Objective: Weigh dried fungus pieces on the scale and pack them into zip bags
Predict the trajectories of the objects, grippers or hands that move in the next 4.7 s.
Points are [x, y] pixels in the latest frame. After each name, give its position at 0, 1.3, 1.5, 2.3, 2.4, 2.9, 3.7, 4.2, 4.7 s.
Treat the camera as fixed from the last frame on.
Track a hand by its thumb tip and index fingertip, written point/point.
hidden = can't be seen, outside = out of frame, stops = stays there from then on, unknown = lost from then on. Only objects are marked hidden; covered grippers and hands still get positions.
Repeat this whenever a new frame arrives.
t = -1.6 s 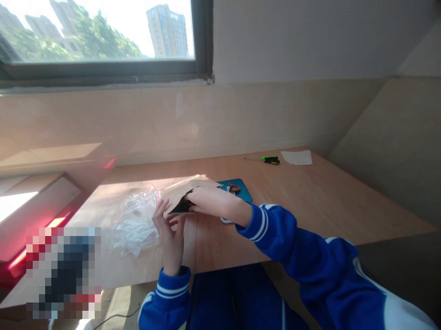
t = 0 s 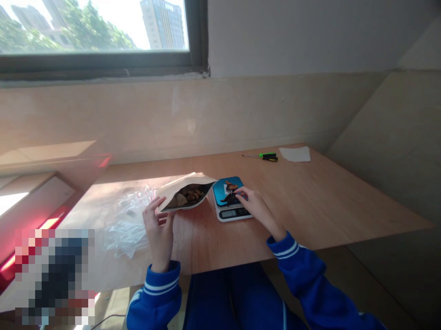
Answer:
brown paper pouch with red label: [186, 192] [185, 190] [184, 190] [188, 189] [187, 188] [189, 190] [179, 189] [179, 188] [178, 179]
left hand: [174, 208]/[163, 199] [180, 209]/[176, 201] [180, 208]/[175, 201] [175, 206]/[169, 199] [175, 205]/[168, 198] [175, 206]/[167, 199] [179, 206]/[178, 199] [179, 205]/[179, 199] [160, 188]/[155, 186]
right hand: [237, 196]/[233, 195] [208, 190]/[210, 196] [204, 192]/[207, 194] [227, 185]/[227, 184] [231, 190]/[229, 192] [232, 190]/[225, 192] [204, 180]/[203, 184] [202, 184]/[202, 187] [236, 168]/[238, 172]

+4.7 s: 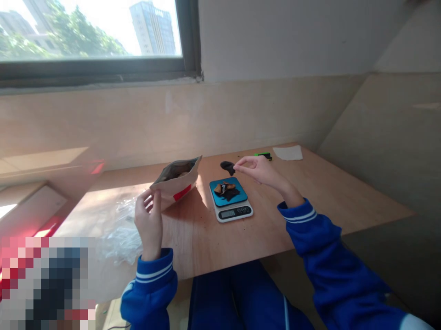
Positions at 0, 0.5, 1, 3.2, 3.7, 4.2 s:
brown paper pouch with red label: [176, 182] [177, 181] [170, 177] [186, 185] stops
dark dried fungus piece: [227, 167] [235, 180] stops
left hand: [159, 192]/[154, 190] [172, 196]/[152, 189] [170, 195]/[148, 187] [184, 204]/[185, 188] [184, 204]/[179, 190] [181, 204]/[176, 191]
right hand: [233, 168]/[235, 173] [238, 179]/[240, 184] [259, 190]/[256, 194] unknown

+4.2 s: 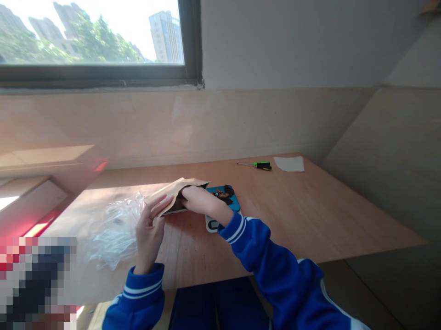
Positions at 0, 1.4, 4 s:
brown paper pouch with red label: [175, 194] [172, 193] [165, 174]
left hand: [167, 211]/[165, 197] [158, 206]/[162, 198] [149, 180]/[146, 176]
right hand: [182, 199]/[179, 201] [200, 195]/[188, 191] [264, 233]/[254, 234]

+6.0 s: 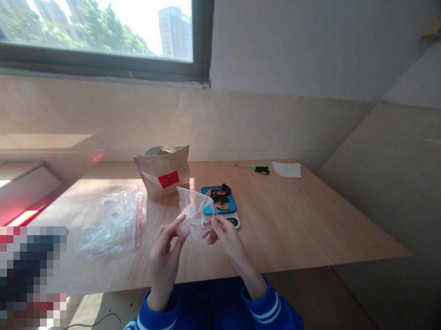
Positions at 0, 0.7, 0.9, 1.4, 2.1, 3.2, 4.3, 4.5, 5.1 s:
clear zip bag: [196, 208] [192, 214] [194, 216] [198, 217] [196, 219] [193, 224] [202, 222] [202, 228] [209, 241]
bunch of dried fungus pieces: [218, 199] [217, 199] [220, 201] [209, 201] [188, 215] [186, 218] [198, 226] [197, 232] [207, 248]
left hand: [187, 232]/[185, 215] [186, 215]/[185, 204] [187, 218]/[185, 208] [197, 217]/[191, 211] [193, 218]/[184, 213] [184, 221]/[176, 217] [178, 225]/[169, 215] [177, 223]/[184, 221] [182, 225]/[190, 223]
right hand: [209, 218]/[203, 227] [220, 207]/[218, 201] [220, 208]/[220, 203] [210, 207]/[209, 196] [213, 198]/[207, 192] [225, 190]/[220, 187] [223, 213]/[210, 206] [225, 219]/[214, 215] [234, 217]/[228, 219]

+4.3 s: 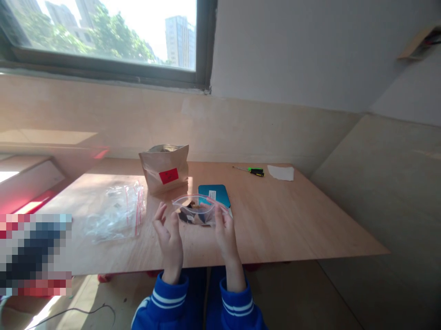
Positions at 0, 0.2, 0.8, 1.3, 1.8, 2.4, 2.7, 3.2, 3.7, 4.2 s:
clear zip bag: [197, 213] [196, 218] [203, 230] [204, 228] stops
bunch of dried fungus pieces: [193, 215] [192, 221] [201, 236] [202, 233] [199, 231] stops
left hand: [175, 214]/[168, 206] [175, 212]/[180, 212] [179, 214]/[186, 214] [183, 214]/[186, 219] [177, 216]/[180, 215] [178, 218]/[184, 219] [188, 219]/[187, 220] stops
right hand: [216, 204]/[205, 199] [217, 211]/[209, 208] [226, 209]/[220, 212] [233, 210]/[226, 214] [232, 211]/[225, 216] [219, 215]/[215, 215] stops

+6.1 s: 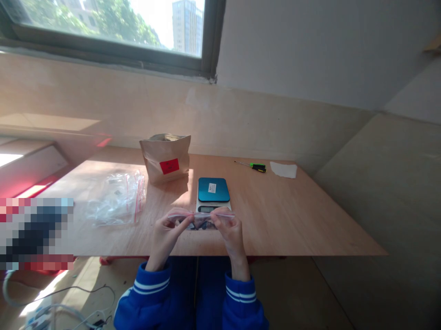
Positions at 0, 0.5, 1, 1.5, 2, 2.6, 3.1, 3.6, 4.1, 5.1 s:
clear zip bag: [201, 221] [201, 221] [200, 220] [198, 222] [199, 225] [200, 225] [199, 224] [197, 225] [193, 232] [250, 195]
bunch of dried fungus pieces: [201, 225] [201, 226] [199, 224] [195, 223] [196, 226] [197, 229] [197, 229] [194, 229] [191, 237] [246, 199]
left hand: [193, 216]/[192, 217] [193, 218]/[192, 218] [195, 217]/[196, 217] [195, 219]/[195, 218] [201, 222]/[202, 222] [201, 222]/[204, 221] [200, 219]/[203, 218] [193, 218]/[194, 218] [176, 213]/[181, 222] [155, 202]/[174, 203]
right hand: [212, 214]/[211, 216] [209, 216]/[209, 216] [209, 214]/[210, 217] [211, 215]/[213, 205] [211, 216]/[209, 222] [208, 220]/[206, 222] [210, 217]/[205, 224] [206, 216]/[203, 220] [206, 222]/[203, 221] [258, 192]/[258, 196]

